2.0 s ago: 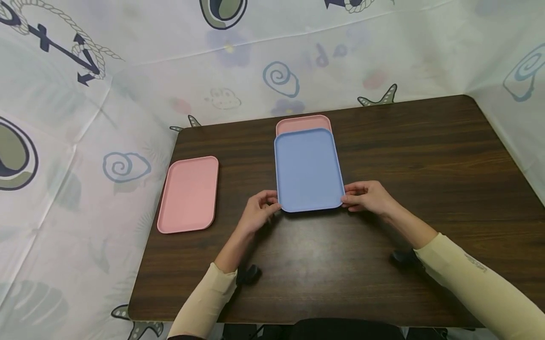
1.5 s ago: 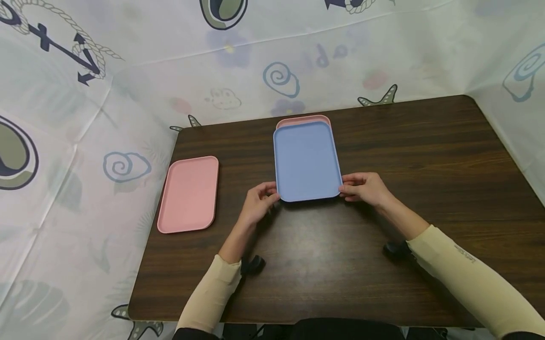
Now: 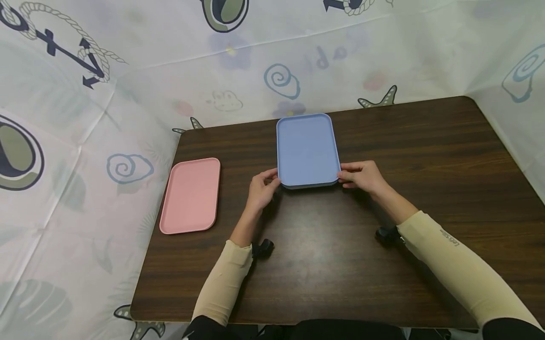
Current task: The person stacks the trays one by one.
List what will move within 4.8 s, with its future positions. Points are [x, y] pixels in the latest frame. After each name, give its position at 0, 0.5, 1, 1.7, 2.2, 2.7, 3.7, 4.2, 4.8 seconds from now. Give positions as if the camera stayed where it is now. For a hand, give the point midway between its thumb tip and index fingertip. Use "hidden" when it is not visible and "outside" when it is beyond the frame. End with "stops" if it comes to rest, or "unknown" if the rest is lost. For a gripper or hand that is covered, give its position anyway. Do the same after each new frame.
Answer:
pink tray: [191, 195] [191, 195] [191, 195] [191, 195] [191, 195] [191, 195] [191, 195] [190, 197] [202, 203]
left hand: [273, 174] [272, 173] [272, 173] [273, 178] [274, 191] [258, 205] [147, 225] [156, 227] [173, 237]
right hand: [331, 171] [331, 170] [331, 169] [332, 170] [331, 175] [302, 194] [230, 220] [225, 218] [232, 211]

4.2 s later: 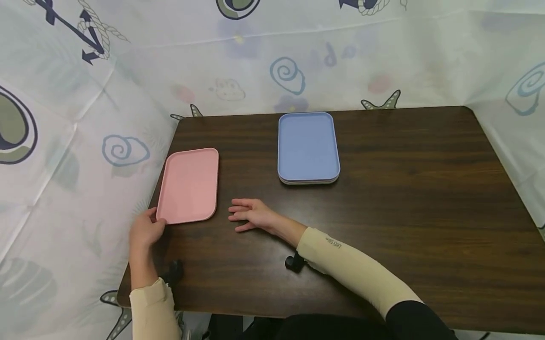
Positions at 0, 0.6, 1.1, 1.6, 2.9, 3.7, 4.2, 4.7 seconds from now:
pink tray: [189, 186] [201, 192] [210, 196] [221, 194] [312, 202] [311, 196] [311, 188] [310, 178]
left hand: [152, 215] [171, 226] [183, 229] [196, 232] [273, 235] [274, 227] [273, 214] [273, 204]
right hand: [226, 208] [233, 202] [236, 200] [249, 199] [341, 230] [338, 222] [338, 212] [336, 201]

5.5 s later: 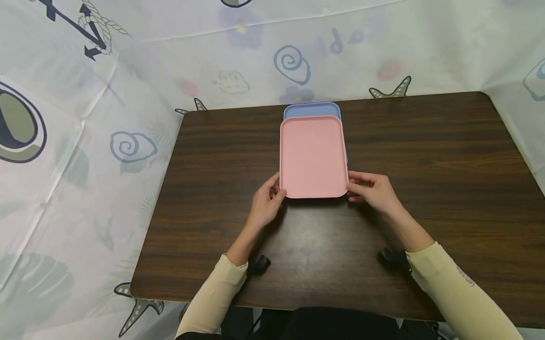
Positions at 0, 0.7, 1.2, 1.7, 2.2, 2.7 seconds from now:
pink tray: [313, 157] [314, 146] [314, 141] [314, 138] [314, 136] hidden
left hand: [275, 181] [277, 169] [277, 162] [278, 158] [278, 156] unknown
right hand: [339, 179] [339, 168] [339, 161] [338, 157] [338, 155] unknown

